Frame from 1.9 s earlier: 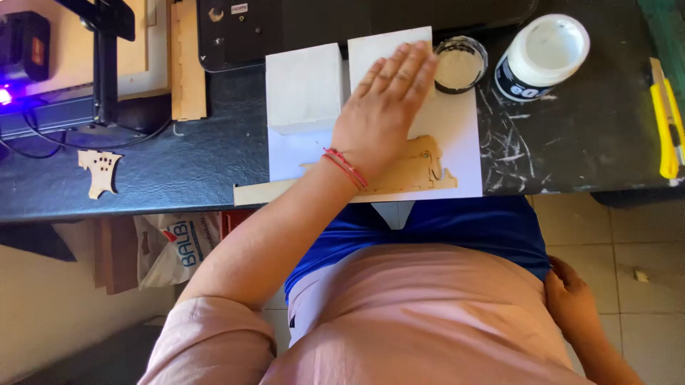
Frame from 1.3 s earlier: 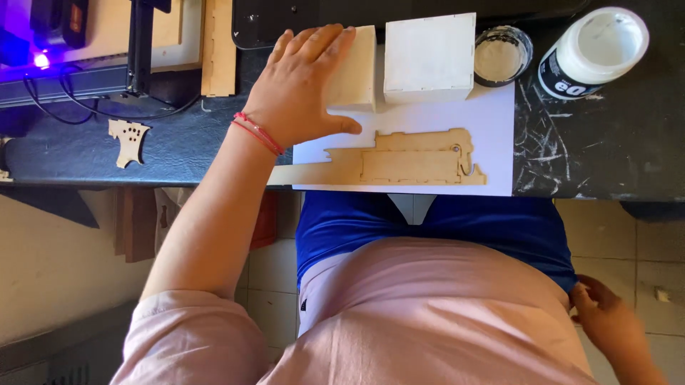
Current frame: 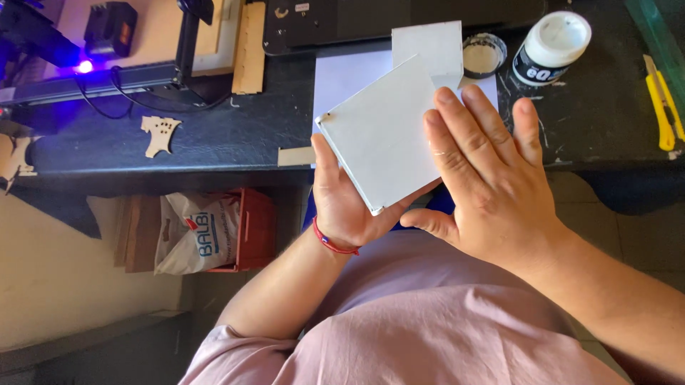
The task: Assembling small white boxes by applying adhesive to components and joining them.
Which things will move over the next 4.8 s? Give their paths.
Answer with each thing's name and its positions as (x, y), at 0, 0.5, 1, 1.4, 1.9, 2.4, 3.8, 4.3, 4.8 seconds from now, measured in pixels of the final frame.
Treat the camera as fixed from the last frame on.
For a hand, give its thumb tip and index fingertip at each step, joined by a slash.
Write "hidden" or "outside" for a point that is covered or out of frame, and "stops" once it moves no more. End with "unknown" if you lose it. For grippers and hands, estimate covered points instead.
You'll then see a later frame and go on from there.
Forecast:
flat white hinged box: (380, 135) (398, 162) (423, 169) (425, 170) (432, 174) (429, 177) (433, 176) (442, 183) (471, 203)
left hand: (315, 135)/(399, 101) (351, 153)/(410, 123) (349, 160)/(420, 117) (356, 154)/(431, 115) (355, 151)/(443, 113) (356, 152)/(441, 116) (365, 155)/(442, 117) (365, 163)/(450, 119) (478, 251)/(447, 175)
right hand: (398, 223)/(429, 112) (394, 263)/(386, 131) (412, 322)/(392, 227) (422, 294)/(404, 175) (444, 275)/(419, 192) (474, 239)/(481, 210) (472, 225)/(493, 212) (512, 318)/(508, 287) (457, 281)/(509, 161)

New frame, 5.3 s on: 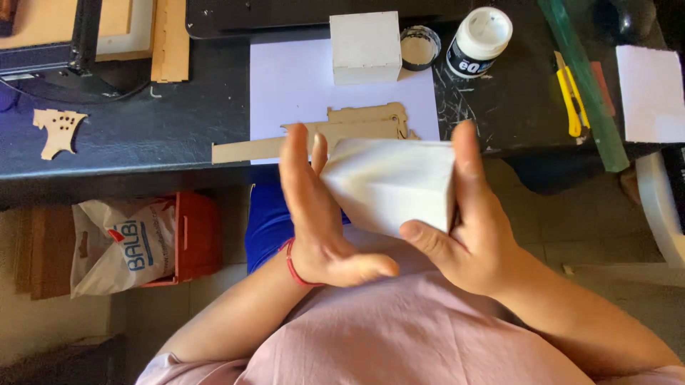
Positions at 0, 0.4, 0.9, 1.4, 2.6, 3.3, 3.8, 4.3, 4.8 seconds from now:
flat white hinged box: (392, 184) (381, 191) (379, 197) (384, 211) (400, 223) (410, 192) (414, 187) (266, 235) (288, 199)
left hand: (392, 274)/(293, 144) (349, 207)/(343, 149) (373, 225)/(347, 168) (385, 251)/(335, 195) (381, 257)/(356, 244) (386, 222)/(380, 179) (391, 217)/(384, 174) (275, 254)/(250, 224) (295, 220)/(271, 184)
right hand: (411, 231)/(472, 129) (392, 232)/(416, 192) (407, 229)/(430, 220) (423, 247)/(446, 248) (419, 270)/(428, 171) (417, 280)/(402, 236) (395, 300)/(389, 214) (397, 175)/(396, 151) (303, 278)/(282, 183)

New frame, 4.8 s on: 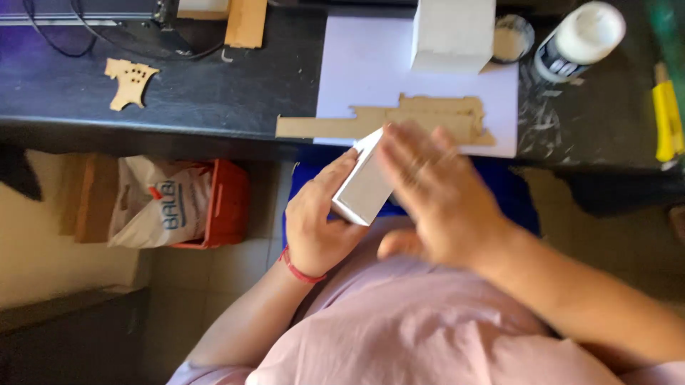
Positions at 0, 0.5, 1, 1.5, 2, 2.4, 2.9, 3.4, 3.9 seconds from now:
flat white hinged box: (366, 180) (384, 185) (360, 185) (364, 189) (370, 186) (396, 189) (405, 180) (220, 180) (130, 250)
small sandpaper piece: outside outside outside outside (663, 75) (598, 101) (449, 161) (228, 168) (106, 223)
green translucent ruler: (672, 48) (672, 48) outside (652, 101) (652, 101) (652, 101) (652, 101) hidden hidden
left hand: (368, 202)/(353, 162) (390, 205)/(367, 163) (370, 212)/(344, 171) (374, 215)/(351, 170) (379, 209)/(358, 164) (396, 224)/(382, 171) (403, 207)/(392, 162) (249, 210)/(191, 181) (152, 262)/(106, 246)
right hand: (380, 261)/(372, 162) (474, 238)/(487, 155) (664, 172)/outside outside (645, 90)/(657, 106) unknown

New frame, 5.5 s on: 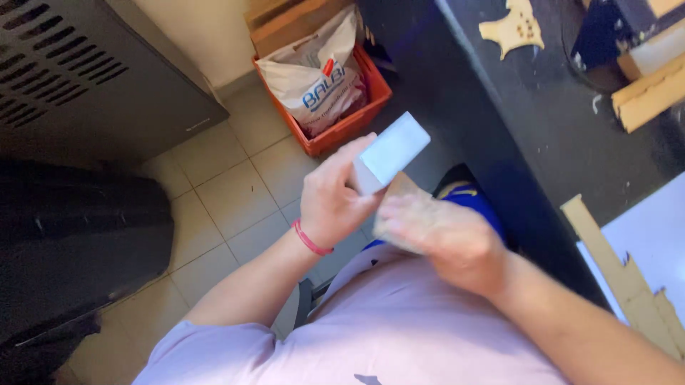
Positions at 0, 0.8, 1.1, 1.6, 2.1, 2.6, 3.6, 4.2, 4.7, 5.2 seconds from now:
flat white hinged box: (392, 153) (412, 168) (405, 248) (421, 308) (520, 228) (528, 231) (524, 230) (515, 229) stops
small sandpaper piece: (398, 209) (564, 144) (579, 159) stops
left hand: (387, 180)/(375, 138) (402, 204)/(394, 148) (360, 254)/(378, 184) (372, 262)/(456, 227) (494, 261)/(509, 273) (499, 240)/(493, 139) (511, 247)/(506, 234) (499, 232)/(501, 237) (492, 228)/(482, 228) (493, 251)/(486, 216)
right hand: (413, 227)/(382, 226) (580, 173)/(549, 163) unknown

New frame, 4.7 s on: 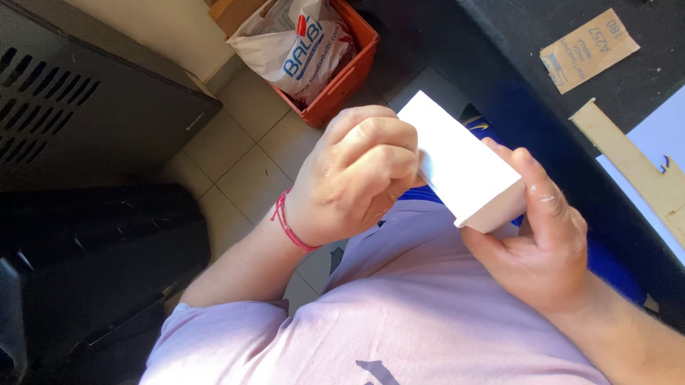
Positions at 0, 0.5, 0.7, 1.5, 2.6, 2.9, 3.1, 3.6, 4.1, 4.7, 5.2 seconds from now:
flat white hinged box: (460, 163) (460, 166) (452, 168) (398, 105) (422, 146) (434, 151) (432, 152) (439, 152) (422, 154) (427, 127) (420, 128)
small sandpaper piece: (589, 51) (589, 51) (589, 51) (558, 56) (577, 26) (510, 112) (518, 115) (493, 111) (464, 106) (459, 68) (453, 73)
left hand: (417, 169)/(411, 172) (420, 195)/(409, 157) (418, 192)/(415, 110) (401, 145)/(378, 89) (418, 182)/(402, 124) (426, 178)/(414, 129) (425, 178)/(418, 131) (438, 162)/(436, 126) (421, 163)/(421, 113) (413, 162)/(408, 107) (419, 153)/(407, 106)
right hand: (465, 208)/(523, 155) (459, 216)/(520, 157) (457, 214)/(519, 167) (527, 99)/(560, 25) (600, 54)/(568, 36) (559, 105)/(505, 102) (518, 134)/(487, 137) (473, 151)/(458, 148) (461, 126)/(438, 126) (454, 93)/(432, 85) (455, 100)/(436, 93)

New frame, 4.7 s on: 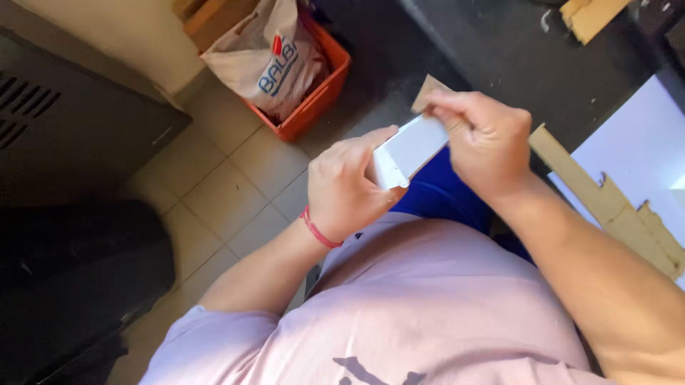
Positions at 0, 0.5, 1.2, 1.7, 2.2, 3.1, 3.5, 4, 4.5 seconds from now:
flat white hinged box: (410, 151) (403, 151) (377, 137) (385, 142) (388, 139) (399, 138) (399, 138) (393, 139) (391, 147)
small sandpaper piece: (435, 98) (433, 102) (394, 141) (449, 85) (446, 116) (425, 143) (439, 135) (387, 126) (372, 115)
left hand: (397, 182)/(393, 132) (402, 174)/(391, 131) (384, 166)/(362, 128) (383, 168)/(368, 136) (388, 166)/(375, 136) (393, 165)/(381, 125) (394, 164)/(382, 125) (390, 175)/(379, 128) (384, 165)/(370, 148)
right hand: (434, 121)/(416, 113) (435, 128)/(419, 121) (393, 149)/(395, 161) (469, 101)/(467, 96) (434, 135)/(415, 133) (441, 138)/(425, 144) (433, 146)/(416, 151) (388, 171)/(374, 145) (381, 145)/(365, 123)

